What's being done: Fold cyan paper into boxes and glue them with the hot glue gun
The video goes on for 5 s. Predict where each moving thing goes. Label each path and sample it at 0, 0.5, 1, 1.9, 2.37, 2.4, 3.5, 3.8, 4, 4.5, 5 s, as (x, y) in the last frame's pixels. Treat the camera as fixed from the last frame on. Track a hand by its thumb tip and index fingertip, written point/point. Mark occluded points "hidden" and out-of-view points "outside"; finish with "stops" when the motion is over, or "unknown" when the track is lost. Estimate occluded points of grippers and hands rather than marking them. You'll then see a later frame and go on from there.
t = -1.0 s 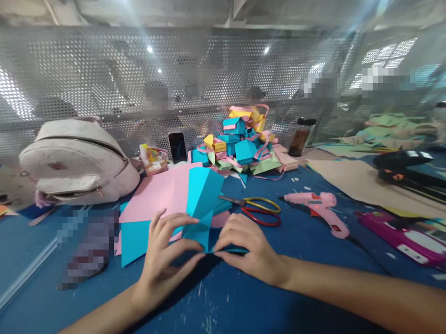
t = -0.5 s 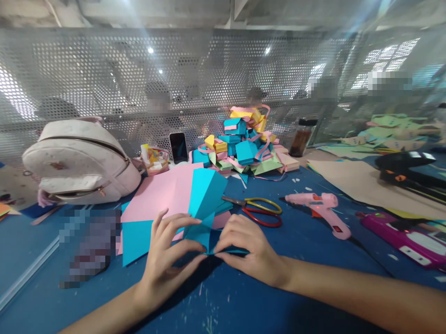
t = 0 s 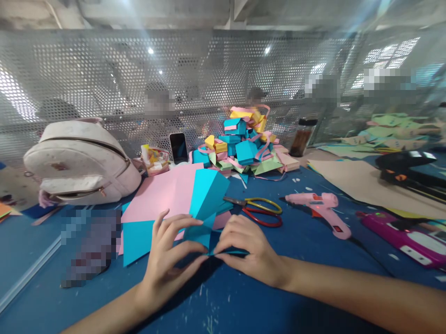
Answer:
folded cyan paper: (206, 212) (207, 212) (204, 212) (202, 210) (202, 211) (203, 211) (189, 209) (193, 204) (199, 202) stops
left hand: (200, 247)/(206, 252) (202, 248)/(207, 254) (204, 248)/(211, 254) (195, 242)/(200, 249) (195, 243)/(202, 249) (195, 243)/(202, 249) (197, 248)/(207, 255) (194, 249)/(205, 260) (187, 245)/(202, 256) (196, 248)/(194, 256) (189, 241)/(197, 248)
right hand: (217, 254)/(216, 253) (216, 254)/(215, 254) (216, 254)/(217, 254) (220, 248)/(221, 249) (219, 248)/(219, 250) (219, 248)/(219, 250) (220, 245)/(223, 249) (224, 232)/(226, 234) (224, 230)/(225, 232) stops

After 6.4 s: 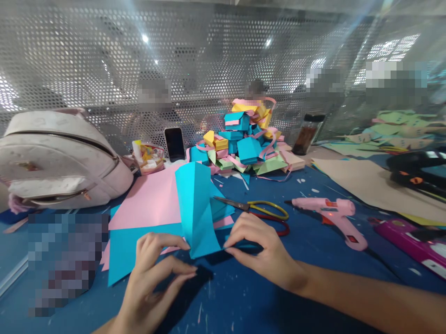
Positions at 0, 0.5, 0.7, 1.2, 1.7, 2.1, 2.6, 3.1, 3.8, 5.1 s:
left hand: (182, 261)/(192, 273) (177, 261)/(170, 288) (177, 262)/(169, 290) (185, 259)/(188, 256) (185, 254)/(192, 262) (182, 253)/(190, 265) (178, 251)/(187, 260) (176, 250)/(186, 261) (169, 249)/(182, 257) (193, 262)/(177, 210)
right hand: (227, 245)/(228, 250) (227, 247)/(228, 250) (227, 245)/(228, 249) (227, 247)/(227, 251) (226, 254)/(228, 258) (225, 255)/(226, 259) (226, 257)/(227, 263) (226, 255)/(226, 261) (228, 248)/(229, 255) (227, 260)/(225, 263)

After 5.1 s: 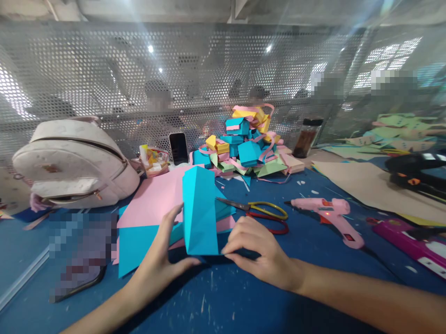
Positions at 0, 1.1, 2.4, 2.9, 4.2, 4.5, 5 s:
folded cyan paper: (200, 215) (190, 256) (202, 233) (205, 257) (200, 250) (199, 249) (203, 251)
left hand: (197, 255)/(182, 207) (168, 218)/(191, 232) (178, 224)/(187, 212) (203, 300)/(203, 239) (199, 273)/(225, 263) (200, 273)/(223, 258) (203, 283)/(224, 263)
right hand: (228, 252)/(226, 254) (230, 276)/(209, 261) (233, 239)/(233, 255) (232, 255)/(223, 256) (230, 244)/(216, 221) (230, 248)/(217, 215) (228, 261)/(207, 240)

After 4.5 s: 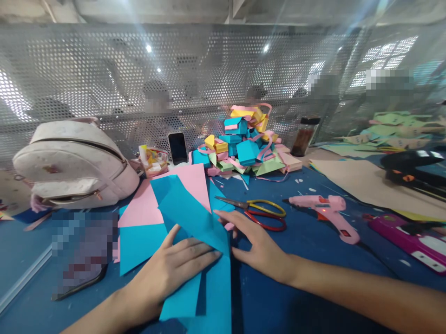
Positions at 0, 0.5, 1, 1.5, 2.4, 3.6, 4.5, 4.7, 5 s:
folded cyan paper: (199, 246) (202, 248) (201, 253) (201, 249) (201, 220) (198, 226) (192, 223) (192, 222) (191, 216)
left hand: (200, 269)/(222, 254) (202, 278)/(223, 259) (203, 325)/(231, 292) outside (185, 250)/(197, 228) (191, 263)/(210, 244) (193, 261)/(214, 245) (189, 258)/(212, 241) (177, 258)/(209, 235)
right hand: (229, 245)/(215, 212) (226, 257)/(206, 237) (228, 250)/(209, 240) (223, 257)/(216, 206) (220, 240)/(213, 214) (223, 241)/(212, 224) (223, 238)/(210, 211) stops

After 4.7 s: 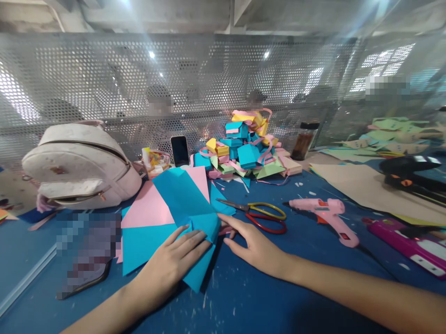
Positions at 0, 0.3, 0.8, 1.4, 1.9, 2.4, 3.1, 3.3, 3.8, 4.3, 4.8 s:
folded cyan paper: (194, 223) (194, 217) (180, 210) (179, 209) (180, 208) (185, 211) stops
pink hot glue gun: (326, 212) (326, 212) (326, 212) (320, 202) (248, 218) (246, 219) (245, 220) (245, 220) (247, 219) stops
left hand: (191, 258)/(214, 242) (179, 259)/(211, 236) (171, 249)/(198, 225) (171, 246)/(196, 225) (174, 240)/(195, 227) (180, 243)/(196, 230) (183, 245)/(197, 230) (182, 245)/(196, 230) (181, 245)/(197, 230) (180, 242)/(197, 229) (182, 243)/(196, 225)
right hand: (225, 238)/(213, 212) (228, 239)/(215, 212) (348, 241)/(333, 237) (317, 215)/(310, 212) (244, 225)/(242, 234) (247, 230)/(249, 242) (245, 232)/(251, 246) (244, 232)/(256, 250) (244, 230)/(258, 249) (244, 227)/(260, 249) (244, 224)/(259, 246)

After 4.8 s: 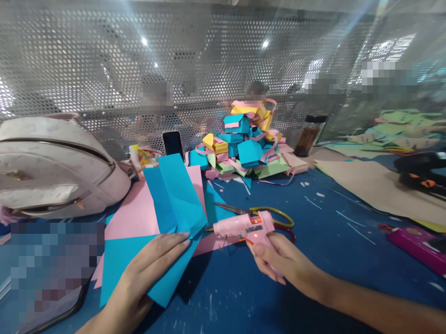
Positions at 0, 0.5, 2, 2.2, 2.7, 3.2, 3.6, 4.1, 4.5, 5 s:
pink hot glue gun: (252, 232) (252, 228) (254, 229) (253, 229) (254, 229) (254, 229) (254, 228) (253, 228) (254, 229) (264, 227)
left hand: (170, 271)/(189, 245) (169, 269)/(188, 244) (169, 271)/(187, 243) (170, 272)/(187, 243) (171, 273)/(186, 244) (170, 271)/(186, 243) (166, 268)/(185, 243) (167, 269)/(186, 244) (160, 267)/(187, 248) (161, 268)/(187, 249)
right hand: (248, 241)/(267, 269) (249, 238)/(268, 269) (249, 239)/(266, 263) (248, 238)/(262, 260) (248, 239)/(258, 258) (249, 239)/(259, 260) (249, 239)/(259, 258) (249, 241)/(255, 256) (247, 242)/(252, 252) (253, 236)/(250, 238)

